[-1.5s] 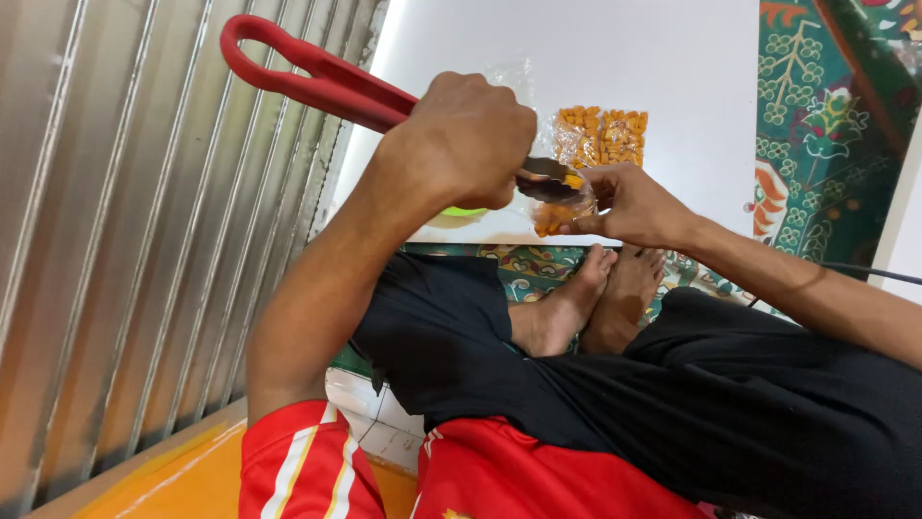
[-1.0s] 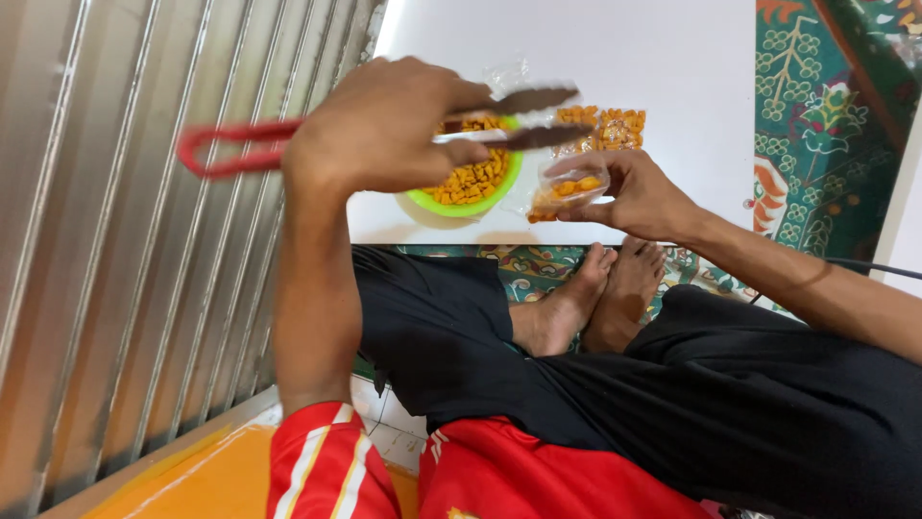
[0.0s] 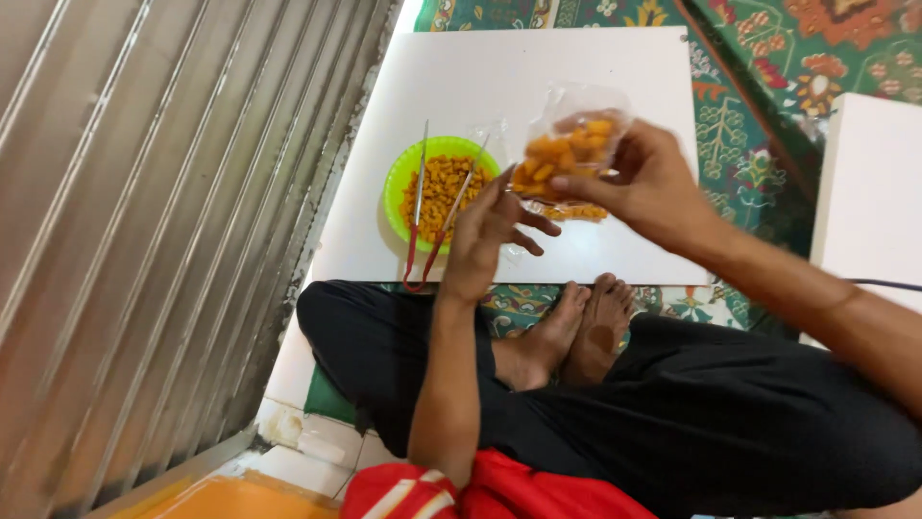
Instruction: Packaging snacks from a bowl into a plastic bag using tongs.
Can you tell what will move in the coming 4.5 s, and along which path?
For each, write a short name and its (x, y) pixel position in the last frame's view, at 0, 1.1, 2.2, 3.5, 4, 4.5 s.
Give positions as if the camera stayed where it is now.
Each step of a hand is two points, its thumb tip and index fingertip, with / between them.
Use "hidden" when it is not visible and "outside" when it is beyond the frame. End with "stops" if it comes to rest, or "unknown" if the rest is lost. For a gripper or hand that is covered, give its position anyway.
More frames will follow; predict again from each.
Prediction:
open clear plastic bag of snacks: (571, 147) (557, 241) (551, 236) (575, 206) (581, 216) (580, 221)
left hand: (510, 205)/(525, 161) (548, 235)/(546, 244) (508, 236)/(523, 216) (574, 254)/(574, 267) stops
right hand: (553, 185)/(558, 129) (552, 214)/(545, 244) (557, 210)/(545, 223) (559, 192)/(538, 213) (551, 195)/(558, 228) (551, 206)/(555, 238)

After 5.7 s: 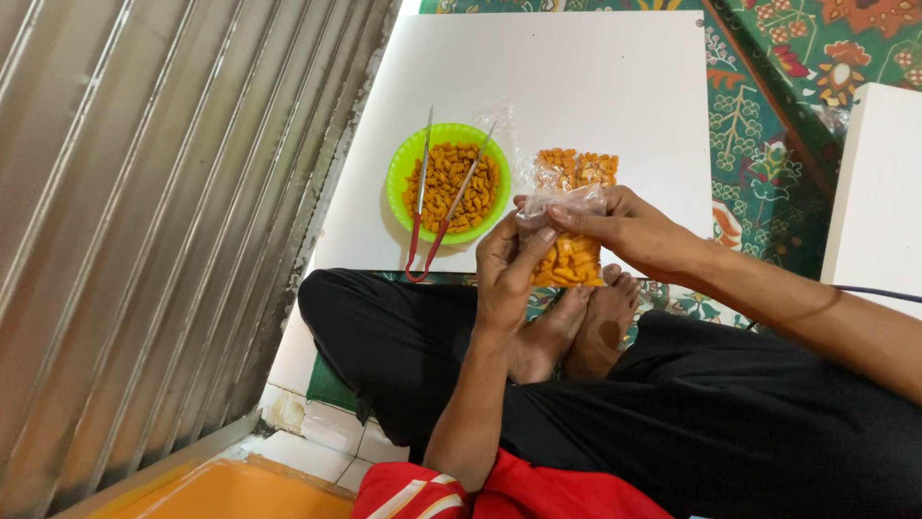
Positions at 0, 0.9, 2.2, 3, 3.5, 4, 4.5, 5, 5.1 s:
open clear plastic bag of snacks: (565, 239) (558, 230) (559, 239) (556, 227) (557, 230) (569, 210) (575, 202) (566, 215) (567, 220)
left hand: (555, 226)/(554, 229) (573, 234)/(565, 218) (592, 239)/(577, 230) (587, 247)/(565, 224) (579, 247)/(565, 234) (563, 224)/(558, 212) (561, 232)/(563, 227) (547, 223)/(557, 215) (533, 218)/(548, 207)
right hand: (530, 212)/(528, 246) (536, 200)/(537, 238) (543, 216)/(533, 239) (538, 202)/(527, 232) (533, 207)/(531, 242) (552, 162)/(536, 198) (551, 160)/(540, 197) (540, 182)/(533, 215) (539, 187)/(530, 221)

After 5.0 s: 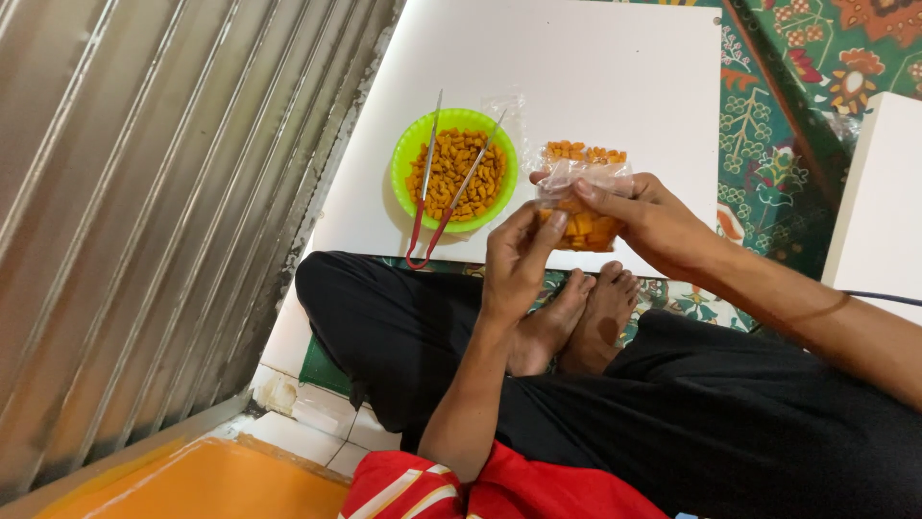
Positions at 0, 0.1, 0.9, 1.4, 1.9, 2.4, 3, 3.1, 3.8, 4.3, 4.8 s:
open clear plastic bag of snacks: (582, 208) (582, 213) (578, 220) (553, 207) (555, 221) (546, 228) (552, 199) (558, 193) (566, 185) (571, 209) (567, 198)
left hand: (559, 215)/(570, 208) (547, 209)/(562, 199) (568, 217)/(570, 218) (530, 206)/(538, 214) (552, 223)/(538, 227) (543, 234)/(527, 243) (536, 215)/(541, 198) (535, 217)/(530, 181) (544, 225)/(537, 199) (549, 222)/(542, 213) (549, 219)/(536, 203)
right hand: (559, 171)/(550, 205) (558, 177)/(545, 211) (548, 224)/(547, 227) (555, 204)/(548, 213) (558, 218)/(549, 205) (552, 231)/(545, 221) (556, 216)/(549, 188) (565, 203)/(557, 176) (569, 192)/(559, 182) (564, 215)/(557, 202) (557, 240)/(547, 203)

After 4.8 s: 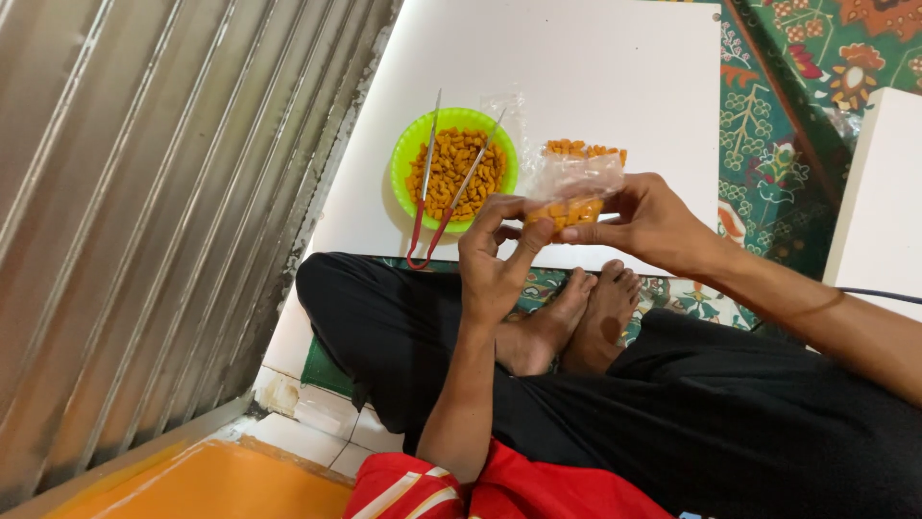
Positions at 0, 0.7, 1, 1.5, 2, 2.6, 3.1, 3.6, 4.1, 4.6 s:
open clear plastic bag of snacks: (569, 199) (571, 222) (567, 223) (562, 235) (567, 235) (564, 229) (567, 234) (567, 227) stops
left hand: (551, 220)/(538, 204) (575, 249)/(573, 241) (568, 249)/(551, 221) (590, 260)/(565, 221) (603, 246)/(586, 234) (578, 246)/(548, 209) (604, 270)/(577, 218) (572, 251)/(554, 213) (609, 246)/(588, 226) (569, 245)/(551, 243)
right hand: (559, 240)/(548, 204) (574, 244)/(561, 204) (571, 247)/(558, 205) (567, 263)/(538, 229) (581, 258)/(549, 223) (566, 256)/(544, 223) (573, 266)/(557, 245) (567, 255)/(549, 221) (572, 259)/(549, 219) (566, 251)/(552, 214)

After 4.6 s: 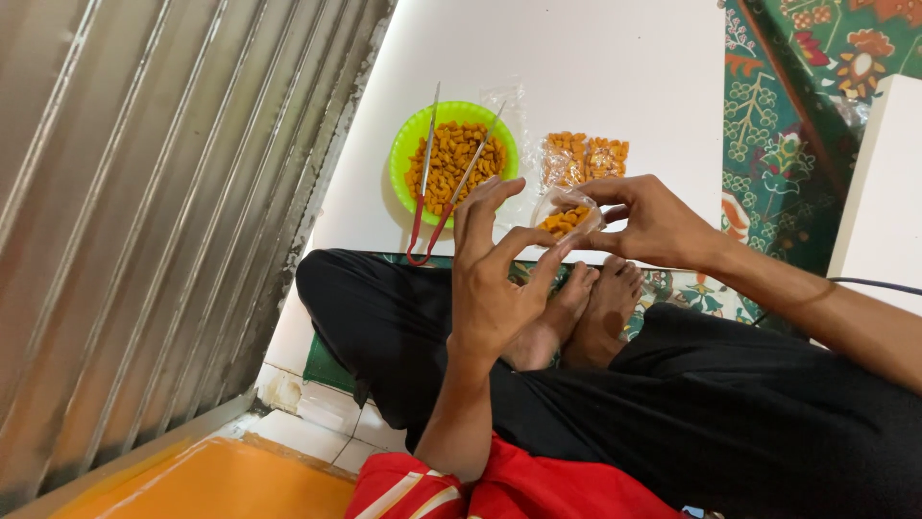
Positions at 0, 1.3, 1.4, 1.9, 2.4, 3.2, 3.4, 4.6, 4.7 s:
open clear plastic bag of snacks: (566, 219) (563, 239) (560, 239) (565, 216) (575, 186) (578, 186) stops
left hand: (569, 242)/(550, 239) (597, 267)/(569, 222) (595, 265)/(563, 216) (496, 224)/(509, 221) (490, 246)/(473, 220) (478, 234)/(457, 201) (480, 184)/(415, 150) (471, 156)/(439, 149) (470, 157)/(440, 152)
right hand: (567, 246)/(552, 209) (576, 259)/(545, 228) (573, 260)/(543, 229) (570, 251)/(553, 214) (575, 228)/(565, 178) stops

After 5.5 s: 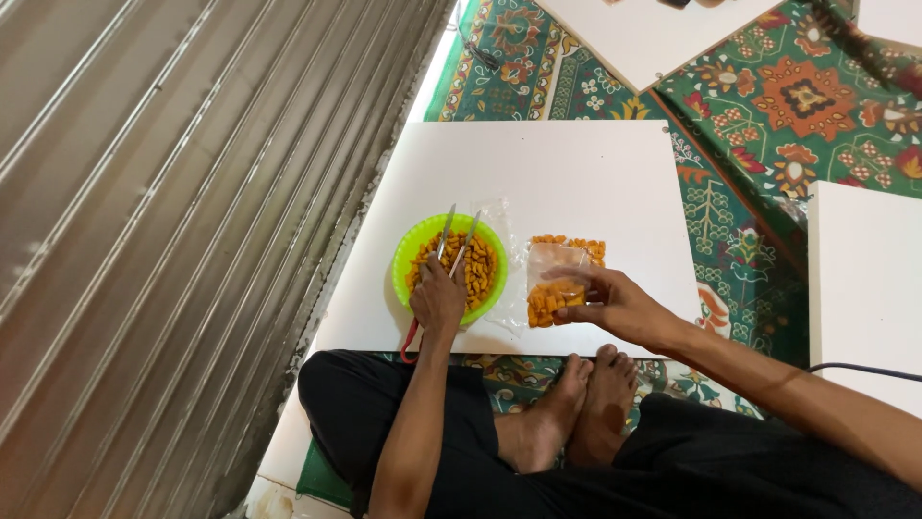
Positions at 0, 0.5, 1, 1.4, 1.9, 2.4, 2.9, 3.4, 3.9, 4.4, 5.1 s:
open clear plastic bag of snacks: (556, 288) (561, 287) (566, 283) (570, 279) (573, 278) (573, 279) (576, 282) (588, 258) (594, 256) (608, 250) (577, 292)
right hand: (556, 315)/(540, 269) (560, 314)/(546, 265) (565, 310)/(553, 260) (569, 307)/(555, 259) (571, 308)/(558, 261) (570, 310)/(562, 261) (572, 314)/(563, 264) (579, 288)/(578, 237) (594, 285)/(588, 246) (601, 273)/(602, 236) (581, 326)/(573, 287)

